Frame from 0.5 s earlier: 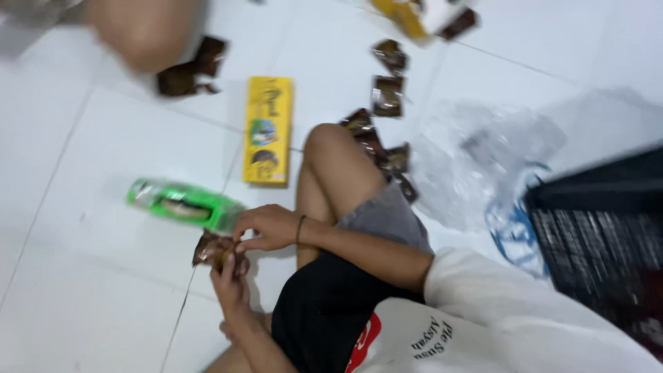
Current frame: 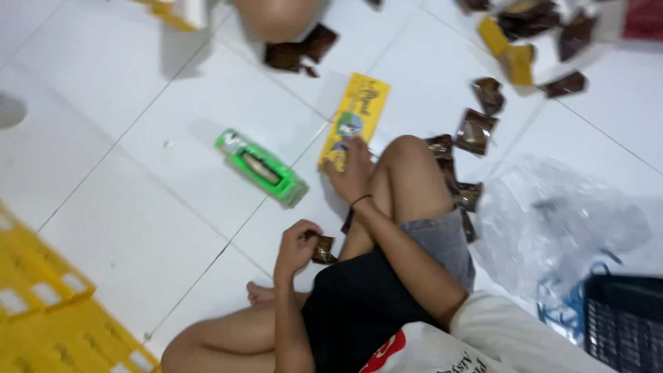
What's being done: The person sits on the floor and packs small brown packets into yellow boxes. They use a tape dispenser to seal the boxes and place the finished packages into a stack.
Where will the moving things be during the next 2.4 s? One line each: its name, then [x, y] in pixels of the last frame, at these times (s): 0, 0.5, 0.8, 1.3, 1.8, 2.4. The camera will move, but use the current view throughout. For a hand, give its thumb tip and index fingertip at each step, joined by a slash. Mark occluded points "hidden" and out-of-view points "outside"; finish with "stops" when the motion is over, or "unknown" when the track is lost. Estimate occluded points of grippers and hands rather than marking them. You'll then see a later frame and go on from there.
closed yellow box: [354, 122] [352, 127] [354, 125] [300, 142] [205, 236] [232, 254]
small brown packet: [322, 249] [305, 273] stops
left hand: [317, 245]/[323, 240] [323, 250]/[324, 242] [321, 255]/[318, 242] [291, 238]/[273, 212] [208, 257]/[159, 279] [265, 248]/[232, 224]
right hand: [326, 166]/[343, 142] [316, 158]/[364, 136] [323, 159]/[368, 131] [336, 194]/[318, 160] [263, 269]/[248, 231] [285, 218]/[302, 174]

